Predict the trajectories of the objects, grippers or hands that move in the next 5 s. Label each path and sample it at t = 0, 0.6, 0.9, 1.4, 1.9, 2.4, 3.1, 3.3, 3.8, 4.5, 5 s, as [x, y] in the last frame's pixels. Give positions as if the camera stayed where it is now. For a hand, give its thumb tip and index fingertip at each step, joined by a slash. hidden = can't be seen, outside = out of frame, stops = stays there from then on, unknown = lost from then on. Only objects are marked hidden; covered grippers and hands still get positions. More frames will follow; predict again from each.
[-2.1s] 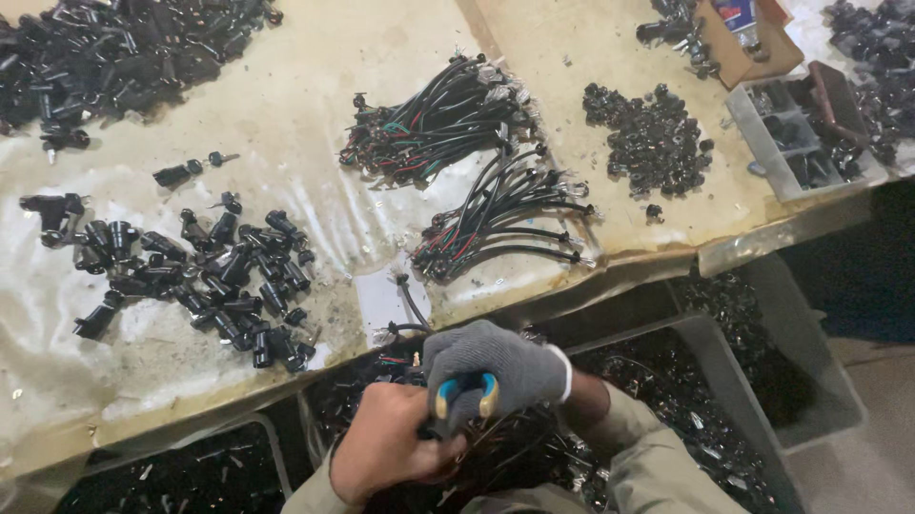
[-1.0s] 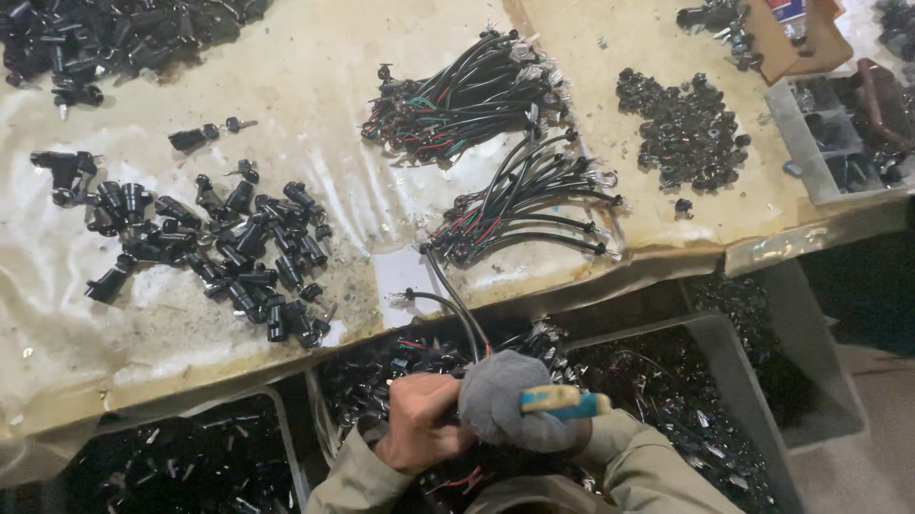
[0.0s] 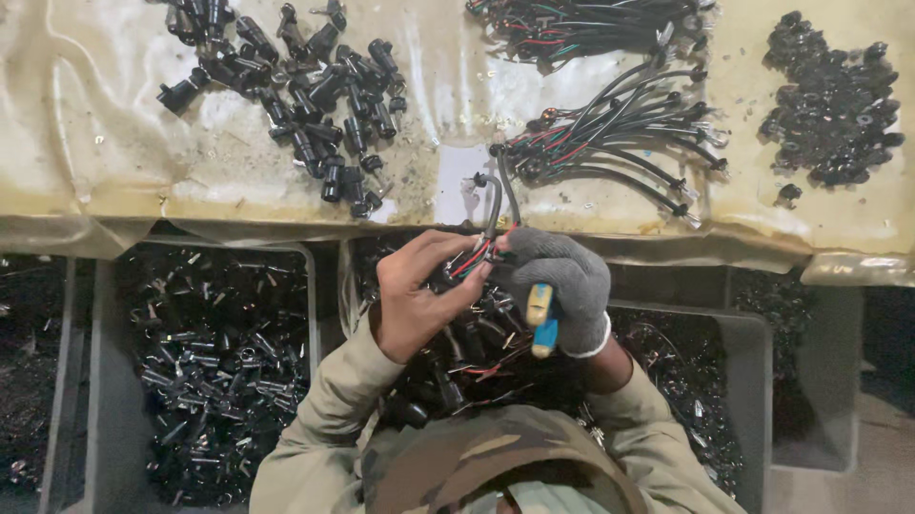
blue and yellow handled pliers: [542, 317] [531, 311] [533, 303] [537, 272] [513, 310] [834, 204] [479, 210] [471, 207] [494, 207] [539, 291] [686, 347]
black ignition switch with cable: [457, 268] [456, 281] [468, 287] [478, 272] [468, 286] [456, 300] hidden hidden hidden hidden hidden
black cable with connector: [509, 188] [502, 197] [501, 202] [499, 200] [476, 203] [705, 145] hidden hidden hidden [485, 210] [520, 245]
black ignition switch barrel: [332, 178] [332, 178] [332, 178] [332, 178] [332, 178] [332, 178] [345, 172] [363, 187] [423, 235] [490, 296] [521, 335]
left hand: [484, 270]/[477, 236] [472, 277]/[465, 257] [477, 289]/[466, 282] [469, 293]/[468, 263] [472, 285]/[471, 265] [449, 319]/[473, 296] [356, 188]/[331, 169] [349, 140]/[326, 122] [403, 228]/[447, 223] [512, 323]/[498, 294] [540, 361]/[538, 319]
right hand: [503, 283]/[523, 272] [502, 293]/[510, 272] [504, 293]/[511, 276] [498, 275]/[509, 256] [498, 303]/[493, 275] [813, 156]/[790, 154] [479, 216]/[485, 201] [488, 222]/[474, 196] [490, 208]/[502, 196] [487, 277]/[501, 259] [591, 336]/[589, 332]

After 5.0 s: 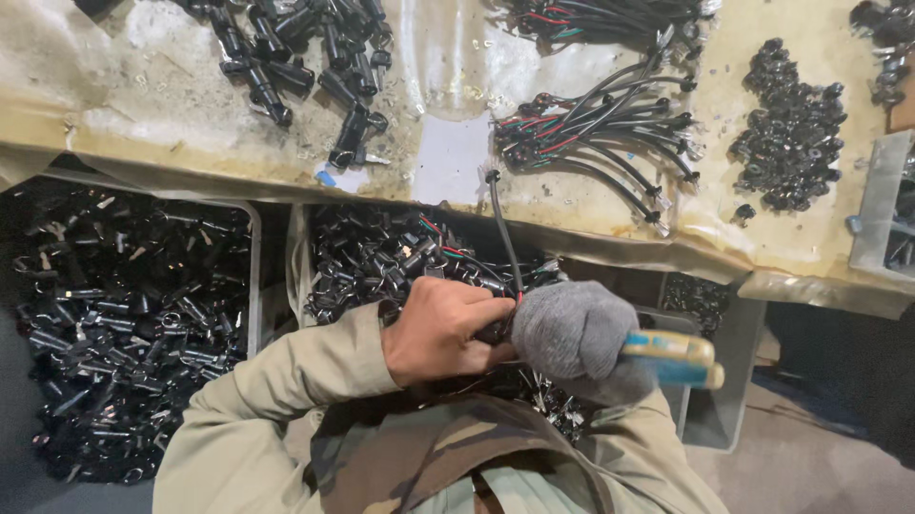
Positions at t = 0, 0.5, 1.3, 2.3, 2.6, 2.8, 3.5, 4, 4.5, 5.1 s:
blue and yellow handled pliers: [661, 357] [572, 263] [481, 165] [504, 284] [565, 290] [655, 345] [554, 378] [480, 349] [538, 413] [535, 372]
black cable with connector: [505, 236] [520, 357] hidden hidden hidden hidden hidden hidden hidden hidden
black ignition switch barrel: [347, 138] [347, 138] [362, 156] [457, 302] [453, 282] [489, 335] hidden hidden hidden hidden
black cable with connector: hidden hidden hidden [477, 172] [474, 199] [500, 240] [516, 235] [533, 259] [516, 247] [515, 248]
left hand: [509, 354]/[513, 313] [430, 405]/[469, 387] [391, 168]/[357, 143] [475, 317]/[474, 290] [480, 294]/[475, 269] [509, 350]/[503, 312] [497, 337]/[511, 314] [465, 325]/[491, 307] [441, 306]/[464, 284] [435, 304]/[456, 287]
right hand: [571, 339]/[566, 332] [552, 168]/[567, 164] [465, 179]/[475, 170] [469, 289]/[471, 269] [505, 276]/[519, 258] [588, 327]/[569, 303] [521, 355]/[535, 351] [457, 341]/[480, 318] [492, 364]/[517, 356] [521, 346]/[536, 347]

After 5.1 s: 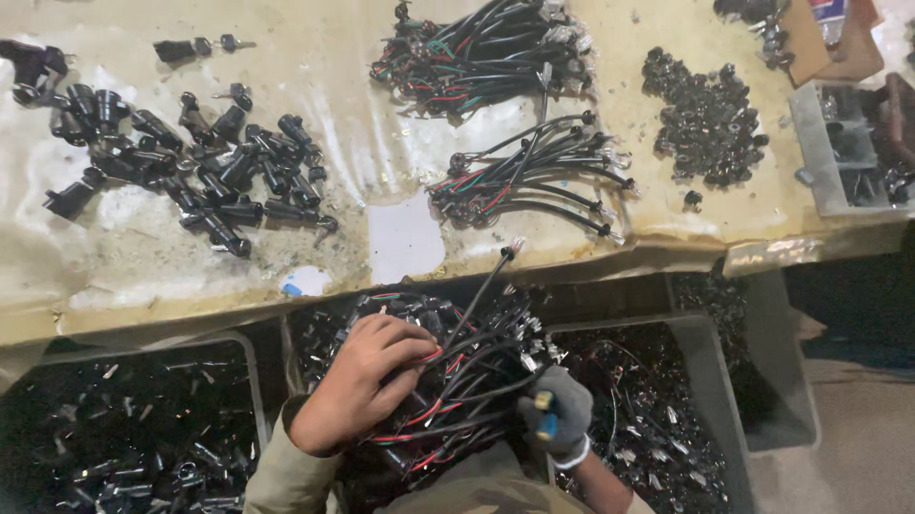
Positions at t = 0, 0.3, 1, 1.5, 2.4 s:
blue and yellow handled pliers: [546, 415] [563, 268] [477, 172] [475, 173] [496, 159]
large bundle of black cables: [479, 60] [479, 60] [495, 47] [490, 60] [493, 97]
black ignition switch with key: [180, 50] [180, 50] [180, 50] [180, 50] [200, 62]
left hand: [417, 376]/[431, 353] [402, 444]/[436, 432] [531, 43]/outside [508, 60]/[498, 12] [282, 63]/[211, 31]
right hand: [525, 392]/[540, 389] [536, 260]/[561, 251] [492, 173]/[497, 159] [485, 174]/[492, 158] [483, 154]/[506, 152]

